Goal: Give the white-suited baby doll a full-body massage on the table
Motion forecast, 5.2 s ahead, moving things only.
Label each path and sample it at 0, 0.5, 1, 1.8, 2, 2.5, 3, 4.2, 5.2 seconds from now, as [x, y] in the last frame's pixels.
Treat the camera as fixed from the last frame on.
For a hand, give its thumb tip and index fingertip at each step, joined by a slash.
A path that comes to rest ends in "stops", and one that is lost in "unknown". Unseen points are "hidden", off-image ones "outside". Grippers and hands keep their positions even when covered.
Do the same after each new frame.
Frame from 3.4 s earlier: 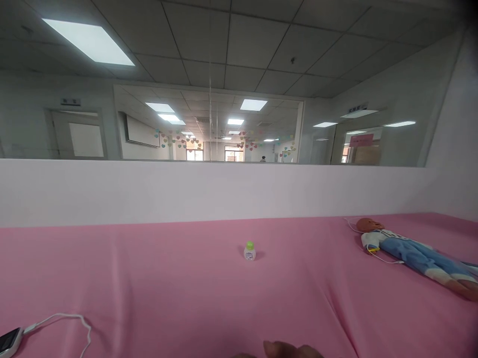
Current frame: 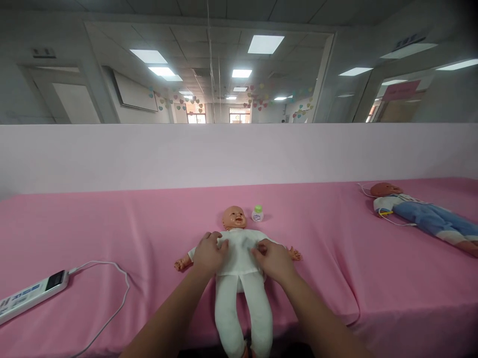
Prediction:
white-suited baby doll: [239, 258] [239, 256] [235, 251] [237, 252] [236, 248] [235, 245] [236, 247] [237, 252] [238, 253]
left hand: [224, 241]/[222, 238] [232, 210]/[230, 208] [229, 209]/[227, 207] [224, 211]/[224, 209] stops
right hand: [255, 251]/[257, 249] [243, 210]/[241, 210] [238, 208]/[238, 205] [238, 210]/[237, 207] [238, 212]/[238, 207] [234, 213]/[237, 208] [238, 209]/[237, 207] stops

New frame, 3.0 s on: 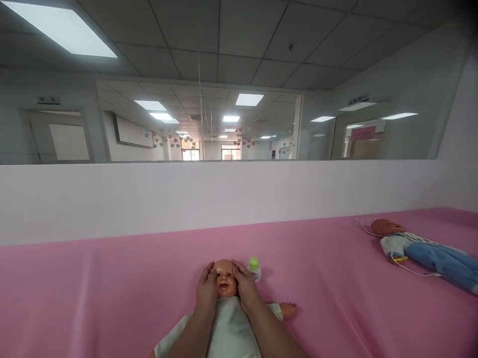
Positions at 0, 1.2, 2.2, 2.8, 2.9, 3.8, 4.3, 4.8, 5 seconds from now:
white-suited baby doll: [232, 331] [233, 344] stops

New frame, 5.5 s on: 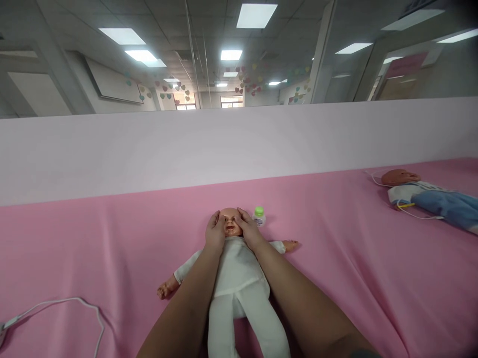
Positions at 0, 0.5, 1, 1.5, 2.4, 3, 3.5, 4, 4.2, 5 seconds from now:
left hand: [224, 215]/[221, 211] [228, 237]/[217, 216] [224, 230]/[214, 215] [221, 226]/[215, 215] [218, 224]/[215, 216] [229, 231]/[214, 216] [217, 223]/[215, 217] [230, 231]/[215, 215] [225, 228]/[215, 216] [231, 230]/[214, 216]
right hand: [236, 217]/[237, 208] [230, 243]/[236, 209] [232, 232]/[235, 210] [237, 223]/[234, 211] [238, 221]/[235, 212] [230, 233]/[236, 210] [238, 220]/[235, 212] [230, 232]/[235, 212] [233, 228]/[235, 211] [230, 233]/[236, 212]

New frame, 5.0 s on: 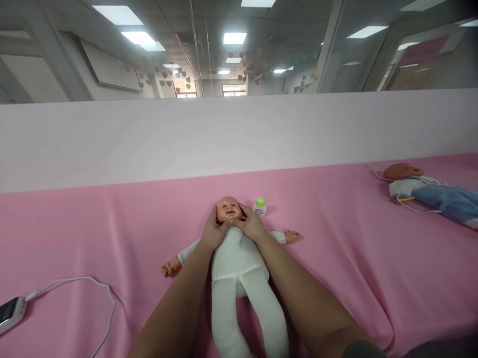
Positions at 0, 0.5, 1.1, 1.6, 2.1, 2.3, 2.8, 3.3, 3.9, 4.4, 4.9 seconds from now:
right hand: [230, 222]/[236, 202] [235, 215]/[236, 202] [231, 221]/[236, 202] [238, 214]/[235, 203] [234, 217]/[235, 204] [232, 221]/[236, 204] [240, 211]/[237, 205] [240, 210]/[237, 205] [255, 227]/[250, 224] [266, 218]/[258, 213] [255, 208]/[250, 200]

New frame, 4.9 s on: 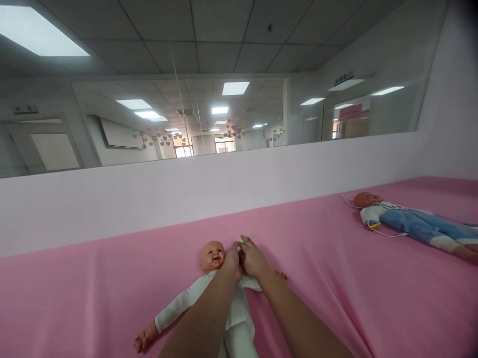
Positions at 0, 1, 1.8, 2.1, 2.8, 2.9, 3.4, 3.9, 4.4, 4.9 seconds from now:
left hand: [240, 242]/[248, 245] [221, 243]/[235, 245] [177, 280]/[205, 268] [177, 280]/[204, 270] [178, 284]/[205, 270] [177, 286]/[208, 273] [174, 286]/[204, 275] [179, 287]/[208, 277] stops
right hand: [241, 251]/[237, 242] [234, 253]/[229, 244] outside/[176, 310] [183, 349]/[192, 292] outside/[175, 305] outside/[182, 299] [206, 342]/[196, 325] [183, 356]/[184, 302] unknown

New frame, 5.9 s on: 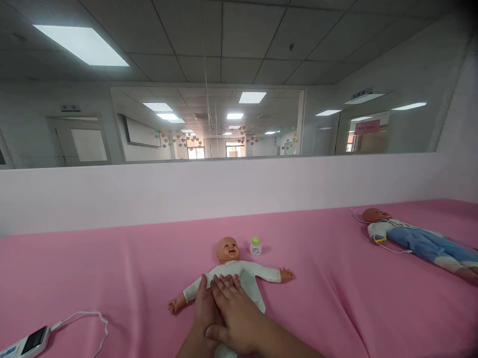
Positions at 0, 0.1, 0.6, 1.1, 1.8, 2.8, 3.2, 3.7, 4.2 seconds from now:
left hand: [205, 277]/[227, 271] [200, 276]/[222, 272] [198, 290]/[221, 280] [185, 280]/[211, 276] [218, 290]/[225, 281] [230, 321]/[231, 294] [252, 331]/[257, 298] [238, 284]/[236, 266] [230, 277]/[227, 265]
right hand: [208, 337]/[210, 283] [208, 345]/[209, 289] outside/[198, 305] outside/[203, 308] [235, 329]/[234, 290] [246, 279]/[245, 265] [256, 281]/[253, 268] [255, 283]/[253, 269] [246, 308]/[238, 291]

